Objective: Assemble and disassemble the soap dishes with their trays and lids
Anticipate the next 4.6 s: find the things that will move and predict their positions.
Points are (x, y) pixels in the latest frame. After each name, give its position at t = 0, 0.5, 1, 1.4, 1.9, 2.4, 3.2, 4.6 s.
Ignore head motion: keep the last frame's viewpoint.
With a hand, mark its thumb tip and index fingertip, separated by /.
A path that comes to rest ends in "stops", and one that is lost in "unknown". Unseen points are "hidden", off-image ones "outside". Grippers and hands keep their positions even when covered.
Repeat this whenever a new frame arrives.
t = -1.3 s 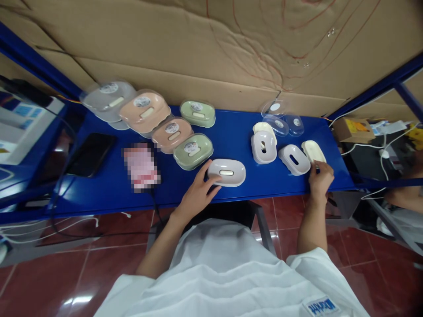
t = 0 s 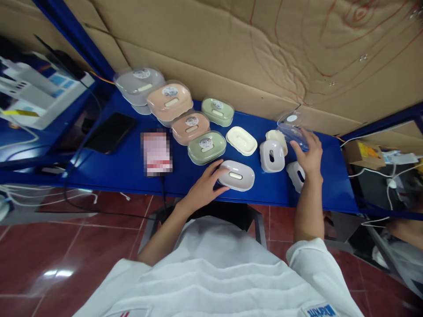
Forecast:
lavender slotted soap dish: (236, 175) (235, 175) (249, 149) (220, 103) stops
lavender slotted soap dish: (272, 156) (272, 156) (272, 156) (272, 156) (272, 156) (247, 166) (238, 176) (253, 130)
clear lid with sticker: (294, 136) (236, 172) (249, 145) (221, 100) (224, 100) stops
clear lid with sticker: (307, 138) (307, 138) (307, 138) (307, 138) (307, 138) (307, 138) (308, 137) (253, 127)
cream oval tray: (241, 141) (241, 141) (241, 141) (241, 141) (242, 163) (241, 181) (238, 188) hidden
left hand: (227, 187)/(230, 171) (228, 187)/(226, 160) (227, 184)/(223, 159) (225, 182)/(224, 160) (229, 185)/(237, 169) (227, 187)/(233, 171) (227, 188)/(232, 180) (225, 184)/(229, 168)
right hand: (291, 142)/(298, 130) (237, 190)/(239, 172) (251, 164)/(256, 145) (227, 117)/(234, 99) (257, 179)/(248, 169) (258, 187)/(252, 178) (303, 140)/(314, 140) (268, 144)/(274, 136)

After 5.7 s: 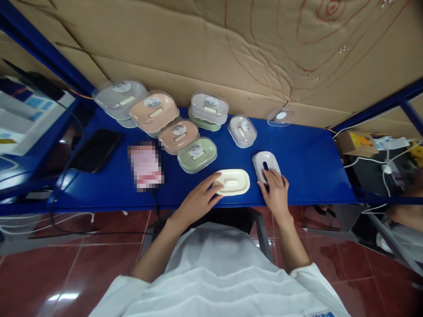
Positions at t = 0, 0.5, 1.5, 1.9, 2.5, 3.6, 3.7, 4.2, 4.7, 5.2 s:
lavender slotted soap dish: (243, 132) (243, 132) (243, 132) (243, 132) (243, 132) (243, 132) (243, 132) (243, 132) (252, 132) (258, 133)
lavender slotted soap dish: (266, 167) (226, 176) (227, 177) (227, 177) (225, 182) (229, 181) (229, 180) (228, 175) (237, 171) (237, 171)
green slotted soap dish: (197, 155) (197, 155) (197, 155) (197, 155) (197, 155) (197, 155) (197, 155) (197, 155) (199, 156) (216, 143)
clear lid with sticker: (243, 129) (243, 129) (243, 129) (243, 129) (243, 129) (243, 129) (243, 129) (243, 129) (252, 128) (288, 130)
clear lid with sticker: (280, 116) (280, 116) (284, 119) (283, 160) (226, 179) (229, 179) (229, 178) (229, 174) (237, 169) (237, 169)
clear lid with sticker: (196, 151) (196, 151) (196, 151) (196, 151) (196, 151) (196, 151) (196, 151) (196, 151) (197, 154) (215, 141)
left hand: (221, 196)/(226, 190) (216, 193)/(223, 183) (217, 191)/(222, 183) (218, 191)/(223, 184) (220, 194)/(216, 170) (220, 194)/(220, 173) (220, 194)/(220, 174) (213, 193)/(216, 182) (198, 172)/(194, 164) (217, 155)/(210, 144)
right hand: (261, 182)/(264, 168) (240, 193)/(227, 184) (285, 125)/(291, 114) (282, 170)/(288, 158) (232, 195)/(225, 182) (237, 195)/(235, 181) (237, 196)/(233, 184) (237, 192)/(229, 180) (245, 138)/(252, 126) (253, 143)/(252, 133)

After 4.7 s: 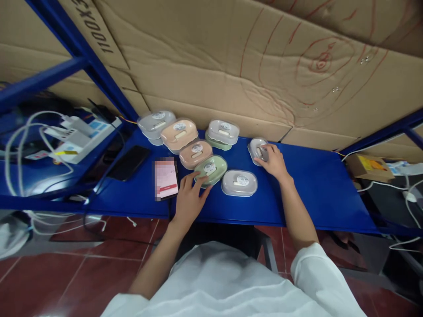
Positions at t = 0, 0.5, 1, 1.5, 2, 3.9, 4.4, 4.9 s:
lavender slotted soap dish: (223, 132) (223, 132) (223, 132) (223, 132) (223, 132) hidden (246, 137) (255, 134)
lavender slotted soap dish: (259, 151) (267, 152) (286, 144) stops
lavender slotted soap dish: (239, 183) (239, 183) (239, 183) (239, 183) (268, 189) (298, 169) stops
green slotted soap dish: (211, 171) (228, 160) (234, 164) (234, 163) (247, 166) (274, 174) stops
clear lid with sticker: (260, 148) (300, 151) stops
clear lid with sticker: (240, 181) (240, 181) (240, 181) (240, 181) (278, 174) (295, 173) stops
clear lid with sticker: (210, 168) (229, 157) (226, 161) stops
cream oval tray: hidden hidden (257, 156) (267, 155) (267, 155) hidden hidden hidden
left hand: (209, 185)/(207, 177) (227, 170)/(221, 161) (228, 176)/(233, 172) (232, 176)/(236, 169) (235, 175)/(242, 167) (219, 141)/(221, 133) (223, 143)/(224, 131) (218, 149)/(225, 143)
right hand: (253, 156)/(259, 146) (260, 161)/(260, 153) (258, 164)/(255, 156) (261, 177)/(258, 161) (277, 189)/(273, 175) unknown

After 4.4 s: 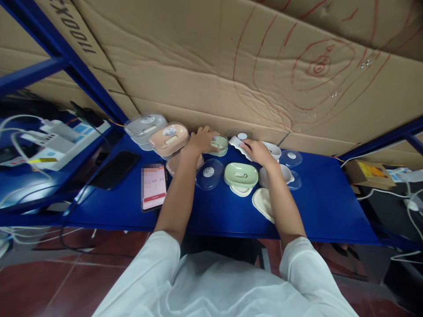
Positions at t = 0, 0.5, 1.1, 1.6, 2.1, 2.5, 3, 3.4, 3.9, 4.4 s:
lavender slotted soap dish: (241, 144) (249, 142) (261, 157) (261, 157) (261, 157) (261, 157) (261, 157) (261, 157) (261, 157) hidden
peach slotted soap dish: (176, 164) (176, 164) (176, 164) (190, 165) (194, 171) (216, 170) (238, 156) (245, 149) (264, 156) (264, 156)
peach slotted soap dish: (169, 139) (169, 139) (169, 139) (169, 139) (169, 139) (169, 139) (169, 139) (167, 141) (188, 147) (235, 145)
clear lid with sticker: (192, 163) (192, 163) (192, 163) (190, 164) (195, 170) (220, 163) (248, 154) hidden hidden hidden
clear lid with sticker: (169, 135) (169, 135) (169, 135) (169, 135) (169, 135) (169, 135) (169, 135) (168, 135) (187, 143) (235, 140)
left hand: (218, 150)/(219, 137) (212, 156)/(219, 150) (225, 147)/(226, 143) (190, 161)/(197, 145) (197, 179)/(189, 165) (213, 174)/(203, 152) (230, 158)/(231, 155) (207, 148)/(199, 130) (199, 157)/(188, 139) (234, 156)/(228, 133)
right hand: (239, 147)/(238, 146) (245, 143)/(243, 136) (234, 156)/(231, 155) (219, 170)/(214, 165) (212, 176)/(204, 165) (223, 164)/(216, 149) (237, 157)/(232, 144) (245, 149)/(240, 145) (214, 172)/(202, 153) (253, 139)/(245, 134)

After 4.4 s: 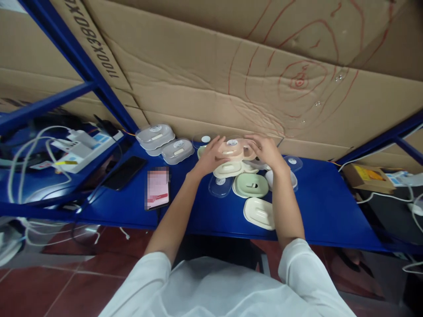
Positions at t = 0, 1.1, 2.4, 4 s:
peach slotted soap dish: (231, 149) (223, 150) (249, 161) (249, 161)
cream oval tray: hidden (221, 160) (215, 170) (215, 171)
left hand: (231, 159)/(226, 138) (214, 144)/(210, 136) (212, 169)/(200, 156) unknown
right hand: (246, 143)/(240, 139) (226, 153)/(224, 154) unknown

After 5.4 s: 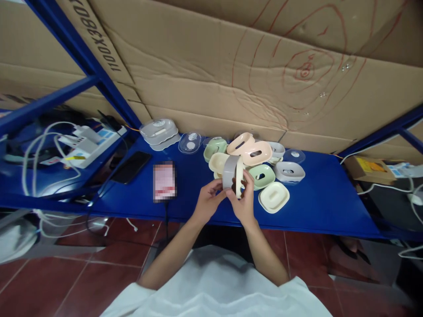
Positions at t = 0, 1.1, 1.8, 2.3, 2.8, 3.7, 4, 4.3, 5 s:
gray slotted soap dish: (230, 173) (207, 140) stops
gray slotted soap dish: (159, 131) (162, 131) (205, 188) (207, 178) (237, 142) stops
gray slotted soap dish: (164, 144) (164, 144) (164, 144) (164, 144) (164, 144) (157, 134) (209, 179) (236, 186) (282, 194)
clear lid with sticker: (159, 126) (162, 126) (236, 144) (234, 138) hidden hidden hidden hidden hidden
clear lid with sticker: hidden hidden (154, 135) (154, 135) (154, 135) (156, 132) (208, 174) (228, 169) (274, 145)
cream oval tray: (239, 178) (282, 167) stops
cream oval tray: hidden hidden hidden (218, 190) (213, 175) (231, 132) stops
left hand: (232, 190)/(232, 182) (170, 141)/(153, 122) (206, 203)/(188, 177) (210, 196)/(186, 171) (206, 186)/(202, 187) (168, 138)/(150, 131) (205, 178)/(207, 163) (222, 168)/(229, 167) (272, 161)/(272, 140)
right hand: (227, 190)/(239, 171) (270, 183)/(275, 168) (233, 153)/(231, 139) (211, 181)/(210, 183) (217, 164)/(211, 157) (220, 173)/(214, 164) (216, 186)/(208, 170) (247, 195)/(241, 190) (275, 202)/(279, 193)

